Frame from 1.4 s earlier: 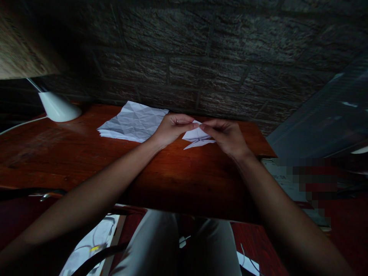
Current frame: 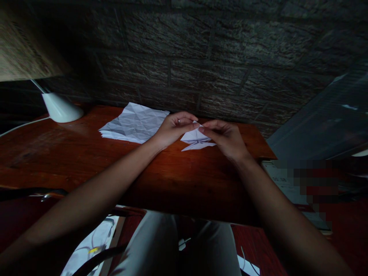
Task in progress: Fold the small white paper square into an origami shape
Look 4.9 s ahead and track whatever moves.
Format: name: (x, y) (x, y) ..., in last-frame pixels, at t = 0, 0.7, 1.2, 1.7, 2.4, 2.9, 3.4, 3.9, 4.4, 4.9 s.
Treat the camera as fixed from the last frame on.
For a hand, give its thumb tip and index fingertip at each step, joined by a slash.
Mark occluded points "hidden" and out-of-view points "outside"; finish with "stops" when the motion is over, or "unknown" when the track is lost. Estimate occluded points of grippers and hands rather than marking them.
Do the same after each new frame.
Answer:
left hand: (201, 127)/(197, 122) (200, 127)/(197, 119) (198, 128)/(197, 117) (197, 126)/(199, 119) (198, 128)/(200, 128) (201, 130)/(201, 131) (197, 128)/(198, 129) (201, 130)/(197, 128) (199, 125)/(199, 118) (199, 130)/(199, 125)

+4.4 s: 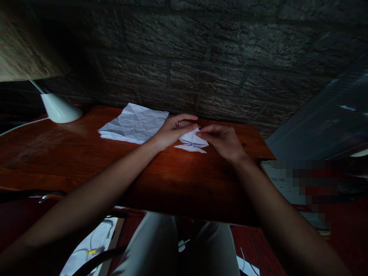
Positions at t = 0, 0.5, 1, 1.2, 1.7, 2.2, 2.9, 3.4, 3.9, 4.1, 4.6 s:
left hand: (198, 126)/(198, 119) (198, 131)/(198, 125) (201, 137)/(198, 127) (201, 137)/(199, 127) (199, 143)/(200, 135) (198, 143)/(199, 139) (200, 143)/(200, 138) (199, 140)/(198, 134) (197, 132)/(196, 131) stops
right hand: (194, 133)/(198, 133) (195, 133)/(202, 128) (197, 130)/(196, 132) (196, 128)/(196, 133) (198, 126)/(197, 132) (197, 127)/(197, 132) (196, 132)/(199, 133) (196, 131)/(196, 130) (198, 132)/(197, 129) (198, 134)/(197, 130) (197, 136)/(198, 126)

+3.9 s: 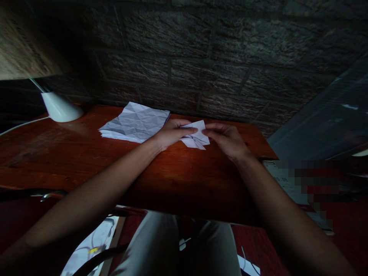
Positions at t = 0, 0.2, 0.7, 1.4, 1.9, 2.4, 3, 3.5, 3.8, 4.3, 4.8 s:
left hand: (199, 131)/(197, 130) (199, 129)/(197, 130) (199, 130)/(198, 130) (200, 130)/(199, 130) (200, 128)/(199, 128) (200, 129)/(199, 129) (200, 129)/(198, 130) (202, 131)/(199, 132) (201, 136)/(200, 134) (200, 133)/(201, 130) (200, 139)/(200, 133)
right hand: (200, 131)/(199, 128) (199, 133)/(199, 129) (198, 135)/(199, 125) (195, 139)/(196, 129) (196, 138)/(196, 128) (196, 138)/(196, 128) (195, 137)/(196, 127) (196, 138)/(198, 128) (197, 139)/(198, 129) (201, 129)/(200, 127) (201, 129)/(199, 129)

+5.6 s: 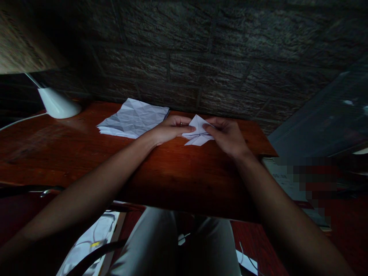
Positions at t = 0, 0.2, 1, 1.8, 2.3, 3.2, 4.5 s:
folded white origami paper: (198, 131) (196, 133) (200, 134) (203, 138) (204, 138) (203, 141) (201, 137)
left hand: (198, 131)/(201, 129) (197, 129)/(199, 129) (200, 128)/(197, 132) (203, 129)/(204, 121) (203, 130)/(203, 118) (202, 129)/(202, 128) (203, 129)/(203, 128)

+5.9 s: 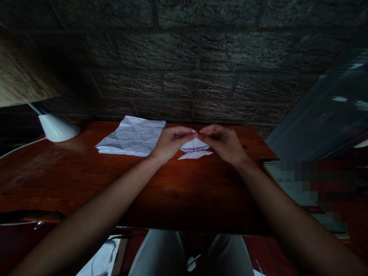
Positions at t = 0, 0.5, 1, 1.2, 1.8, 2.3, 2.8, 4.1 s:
left hand: (200, 135)/(196, 132) (198, 133)/(195, 134) (196, 132)/(194, 130) (196, 132)/(194, 128) (195, 135)/(192, 132) (192, 122)/(187, 136) (197, 137)/(197, 130) (198, 134)/(195, 130)

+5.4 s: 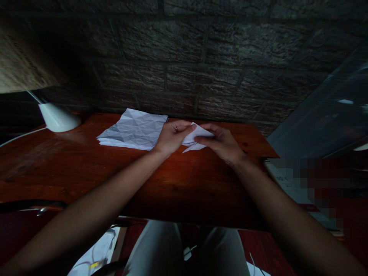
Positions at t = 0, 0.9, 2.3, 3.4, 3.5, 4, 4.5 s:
folded white origami paper: (196, 137) (197, 137) (199, 145) stops
left hand: (198, 125)/(195, 125) (200, 134)/(201, 129) (202, 137)/(200, 136) (202, 136)/(200, 133) (201, 136)/(200, 133) stops

